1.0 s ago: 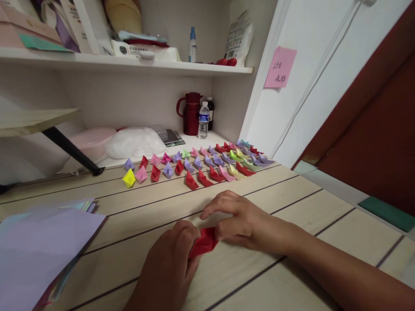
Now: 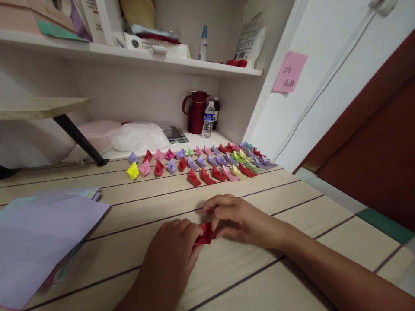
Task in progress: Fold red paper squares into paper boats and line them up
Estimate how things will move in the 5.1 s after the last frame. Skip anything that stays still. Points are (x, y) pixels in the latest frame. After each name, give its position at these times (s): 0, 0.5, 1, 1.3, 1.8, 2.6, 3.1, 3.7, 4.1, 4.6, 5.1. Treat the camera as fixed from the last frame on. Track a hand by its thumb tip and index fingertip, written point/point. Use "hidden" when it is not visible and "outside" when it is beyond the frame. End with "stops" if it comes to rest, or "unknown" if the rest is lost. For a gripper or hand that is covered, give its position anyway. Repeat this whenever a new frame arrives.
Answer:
red paper boat: (205, 234) (204, 232) (202, 231) (195, 230) (192, 231) (189, 231) (192, 235) (194, 231) (196, 233) (194, 229) (198, 232)
left hand: (194, 245)/(200, 241) (193, 242)/(201, 235) (192, 239)/(200, 231) (191, 239)/(196, 233) (190, 237)/(197, 234) (188, 236)/(194, 238) (191, 241)/(199, 238) (190, 238)/(196, 235) (189, 236)/(197, 241) (187, 234)/(196, 239) (188, 235)/(197, 233)
right hand: (216, 236)/(216, 236) (216, 239)/(211, 240) (215, 244)/(207, 241) (210, 245)/(200, 237) (203, 229)/(202, 233) (202, 241)/(196, 235) (201, 236)/(202, 236) (200, 237)/(202, 231) (197, 239)/(199, 236) (195, 237)/(198, 234) (200, 233)/(209, 234)

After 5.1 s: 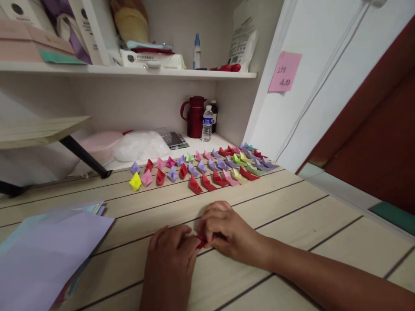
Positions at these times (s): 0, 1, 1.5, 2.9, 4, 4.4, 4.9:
red paper boat: (201, 242) (210, 244) (202, 241) (201, 232) (203, 231) (203, 235) (205, 237)
left hand: (192, 245)/(201, 243) (195, 247)/(201, 260) (194, 249)/(195, 248) (189, 243)/(195, 246) (187, 246)/(194, 242) (179, 249)/(190, 231) (184, 253)/(199, 234)
right hand: (203, 243)/(212, 244) (200, 248)/(208, 250) (201, 250)/(199, 233) (215, 227)/(210, 229) (212, 233)/(206, 227) (220, 226)/(204, 214) (221, 227)/(205, 211)

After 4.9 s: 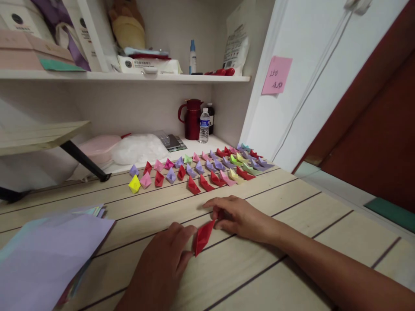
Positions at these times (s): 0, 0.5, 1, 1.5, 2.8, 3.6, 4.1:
red paper boat: (204, 236) (203, 231) (186, 218) (178, 195) (181, 190) stops
left hand: (183, 251)/(198, 233) (190, 250)/(201, 244) (184, 233)/(188, 240) (178, 208)/(181, 212) (180, 199)/(177, 200) (166, 190)/(166, 203) (165, 187)/(168, 202)
right hand: (219, 225)/(204, 210) (217, 221)/(206, 210) (207, 219)/(206, 224) (206, 221)/(206, 226) (207, 221)/(205, 227) (198, 178)/(190, 177) (187, 165)/(181, 167)

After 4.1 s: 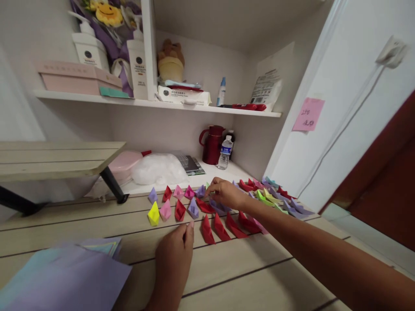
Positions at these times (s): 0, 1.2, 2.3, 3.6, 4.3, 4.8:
right hand: (212, 197)/(205, 197) (202, 196)/(207, 200) (205, 206)/(203, 210) (223, 215)/(222, 209) (221, 207)/(220, 208) (219, 192)/(219, 187)

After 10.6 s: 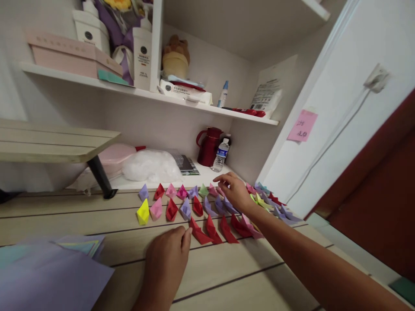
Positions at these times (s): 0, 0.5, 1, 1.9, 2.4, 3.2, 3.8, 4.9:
left hand: (186, 230)/(185, 247) (188, 229)/(190, 224) (203, 251)/(213, 236) (203, 257)/(213, 248) (188, 232)/(186, 242) (185, 230)/(184, 237) (181, 226)/(181, 231) unknown
right hand: (220, 184)/(214, 183) (240, 268)/(240, 280) (240, 287)/(234, 295) (238, 291)/(232, 296) (237, 281)/(219, 254) (231, 276)/(215, 239) (232, 286)/(208, 267) (236, 303)/(219, 288)

